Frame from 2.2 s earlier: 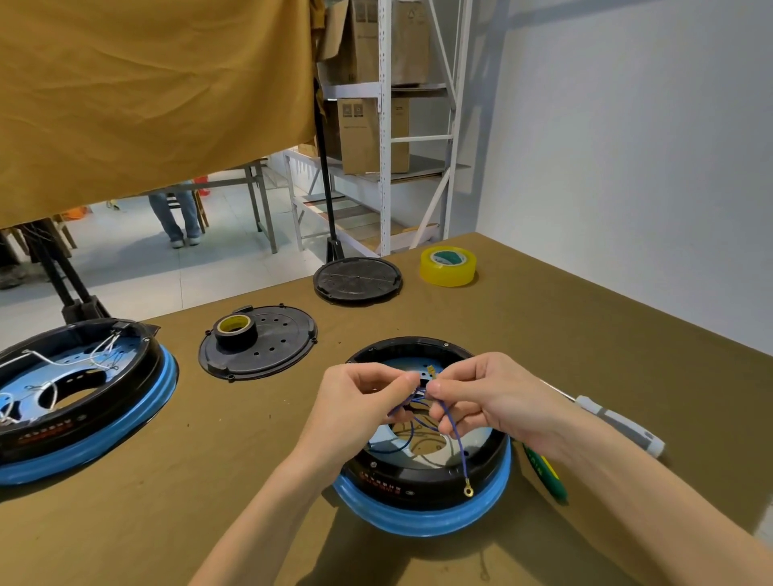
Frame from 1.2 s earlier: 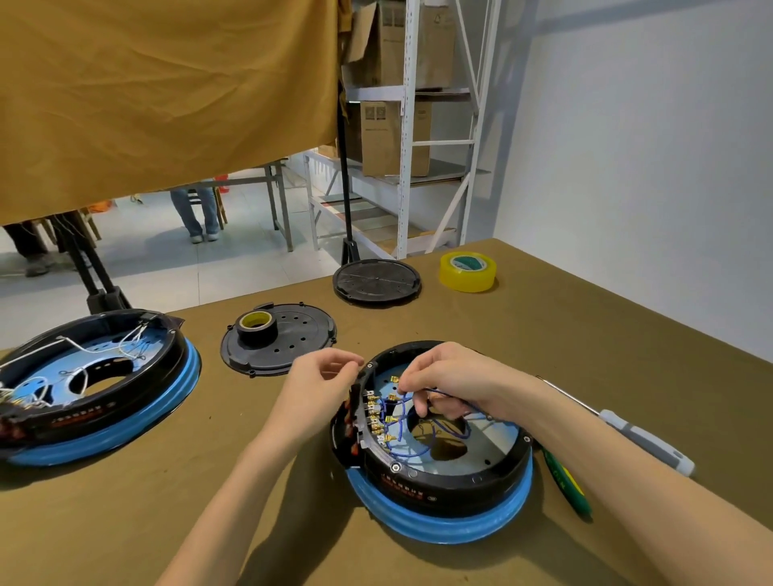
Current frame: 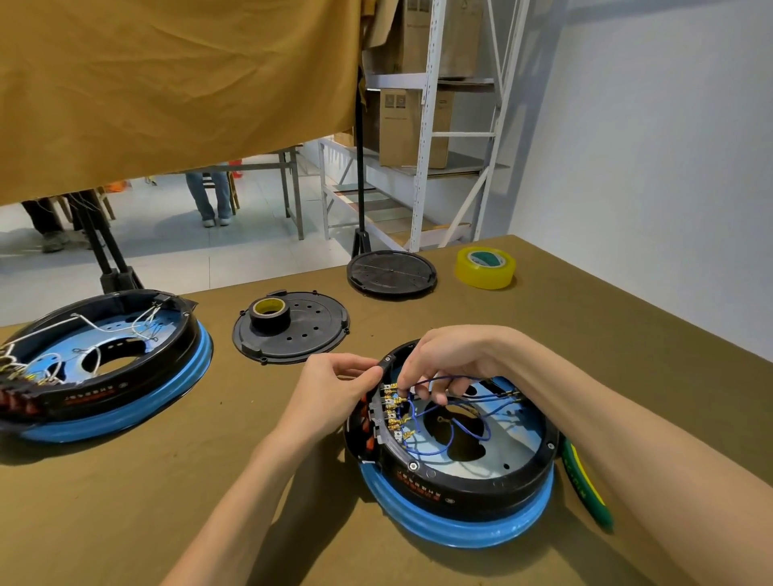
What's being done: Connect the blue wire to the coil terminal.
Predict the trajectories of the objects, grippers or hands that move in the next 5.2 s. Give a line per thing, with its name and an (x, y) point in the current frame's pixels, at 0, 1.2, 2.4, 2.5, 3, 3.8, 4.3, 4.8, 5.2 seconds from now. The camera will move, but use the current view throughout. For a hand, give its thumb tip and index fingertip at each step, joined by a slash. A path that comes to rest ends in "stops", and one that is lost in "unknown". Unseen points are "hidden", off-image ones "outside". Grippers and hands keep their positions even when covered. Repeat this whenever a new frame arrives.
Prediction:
blue wire with brass terminals: (444, 379) (442, 408) (453, 385) (449, 385) (446, 385) (439, 384) (431, 402) (434, 401) (453, 390)
round black and blue appliance base: (457, 445) (457, 445) (480, 443) (479, 442) (480, 442) (479, 443) (480, 443) (481, 443) (486, 440)
left hand: (378, 366)/(382, 362) (369, 374)/(370, 391) (396, 381)/(397, 385) (395, 381)/(398, 387) (397, 382)/(400, 391) (395, 385)/(403, 404) (399, 386)/(406, 387) (397, 385)/(412, 398) (405, 389)/(400, 377)
right hand: (401, 386)/(404, 395) (394, 382)/(396, 388) (423, 389)/(419, 382) (422, 397)/(418, 389) (423, 391)/(419, 391) (411, 395)/(411, 395) (418, 381)/(415, 380) (415, 379)/(411, 380) (424, 402)/(422, 401)

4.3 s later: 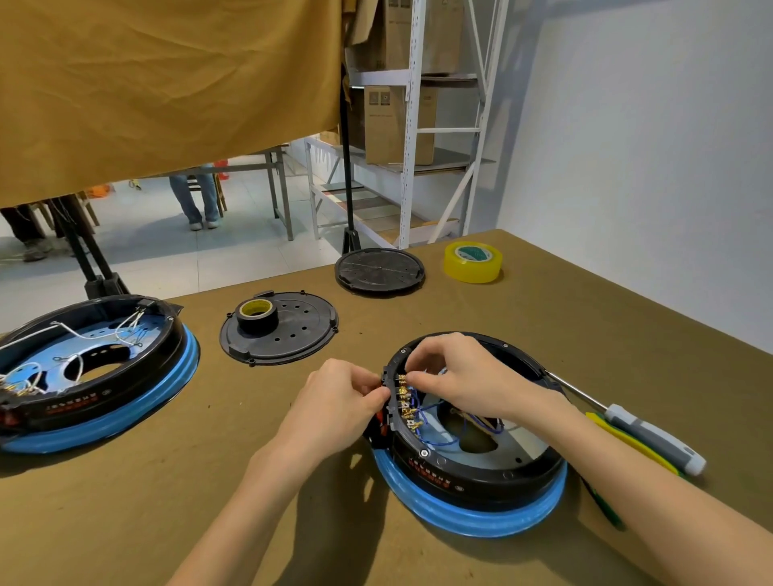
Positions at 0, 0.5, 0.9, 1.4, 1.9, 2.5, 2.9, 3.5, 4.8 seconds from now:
blue wire with brass terminals: (419, 396) (422, 396) (440, 384) (440, 388) (442, 387) (434, 386) (429, 400) stops
left hand: (386, 382)/(394, 382) (385, 381)/(400, 393) (393, 385)/(388, 373) (394, 388)/(392, 387) (393, 389)/(394, 392) (392, 390)/(396, 400) (393, 385)/(391, 393) (392, 386)/(392, 380) (406, 383)/(391, 355)
right hand: (405, 376)/(403, 375) (403, 375)/(399, 375) (411, 397)/(410, 396) (415, 403)/(415, 404) (416, 400)/(416, 402) (406, 399)/(409, 401) (410, 381)/(409, 381) stops

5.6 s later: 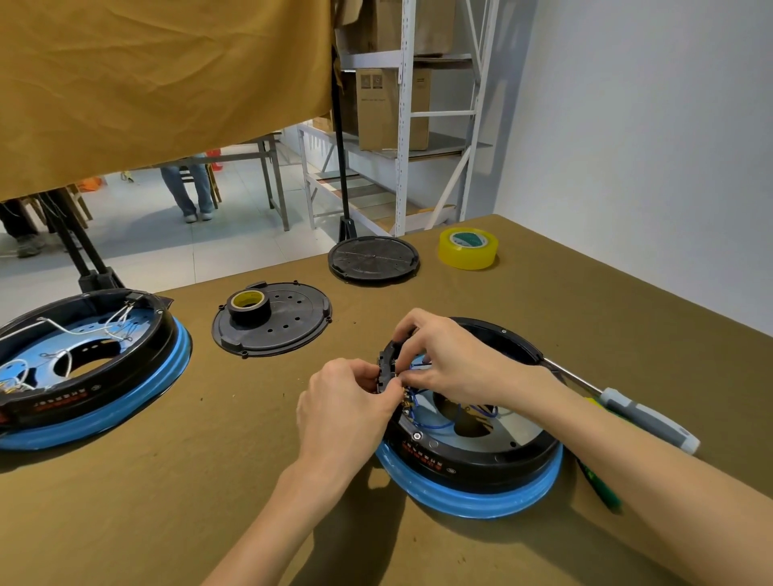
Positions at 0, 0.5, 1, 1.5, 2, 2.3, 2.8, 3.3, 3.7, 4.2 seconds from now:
blue wire with brass terminals: (420, 367) (433, 364) (438, 369) (428, 376) (428, 378) (428, 378) (423, 387) (421, 380) stops
left hand: (403, 369)/(379, 355) (404, 369)/(393, 381) (402, 370)/(394, 396) (390, 374)/(390, 406) (390, 382)/(388, 406) (391, 385)/(387, 412) (397, 388)/(392, 397) (397, 394)/(391, 409) stops
right hand: (397, 377)/(397, 380) (412, 376)/(417, 363) (424, 383)/(417, 378) (398, 390)/(408, 396) (399, 394)/(409, 401) (400, 397)/(409, 401) (413, 413)/(402, 392) (417, 411)/(409, 408) (422, 405)/(413, 407) (421, 402)/(412, 404)

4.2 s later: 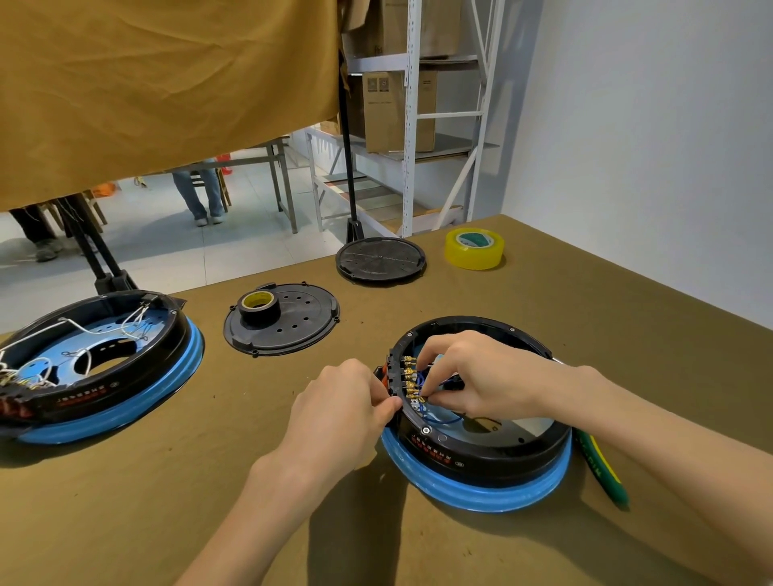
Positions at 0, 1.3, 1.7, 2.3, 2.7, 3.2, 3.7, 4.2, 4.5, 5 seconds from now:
blue wire with brass terminals: (426, 378) (434, 396) (441, 382) (437, 376) (436, 364) (436, 363) (438, 365) (435, 384) (435, 382) (469, 367)
left hand: (403, 391)/(398, 405) (405, 393)/(404, 412) (403, 393)/(398, 393) (399, 386)/(401, 407) (398, 371)/(399, 380) (397, 371)/(396, 383) (403, 373)/(401, 388) (404, 370)/(389, 350) (403, 371)/(397, 356) (406, 365)/(387, 333)
right hand: (427, 399)/(418, 401) (418, 405)/(417, 405) (420, 388)/(417, 389) (409, 389)/(414, 394) (404, 375)/(409, 376) (404, 375)/(408, 377) (407, 373)/(408, 373) (415, 356)/(415, 356) (411, 357)/(410, 361) (465, 333)/(461, 337)

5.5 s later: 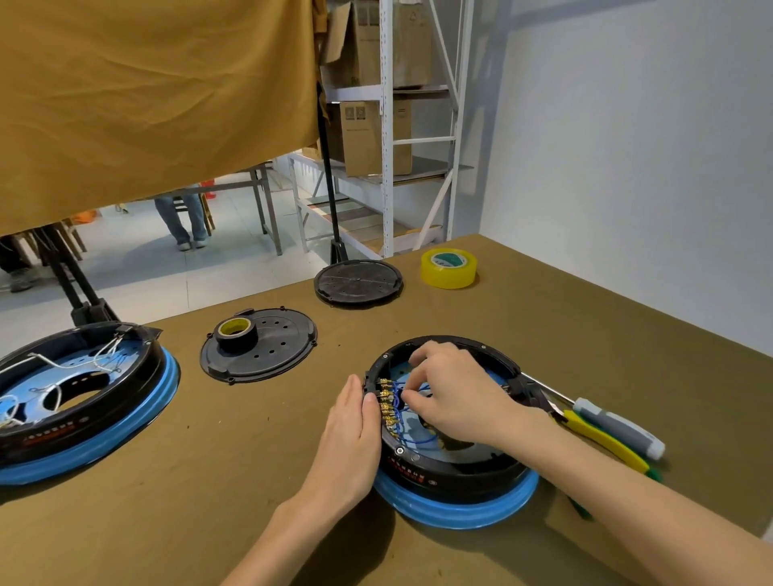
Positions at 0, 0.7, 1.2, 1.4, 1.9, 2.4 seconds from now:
blue wire with brass terminals: (405, 387) (410, 391) (452, 389) (452, 389) (487, 398) (490, 397)
left hand: (371, 390)/(352, 365) (372, 392)/(354, 365) (383, 399)/(363, 363) (416, 378)/(425, 356) (491, 381)/(490, 390) (494, 380)/(495, 391)
right hand: (400, 386)/(401, 394) (395, 391)/(395, 406) (485, 361)/(480, 347) (508, 344)/(484, 358) (501, 362)/(522, 391) (503, 366)/(519, 395)

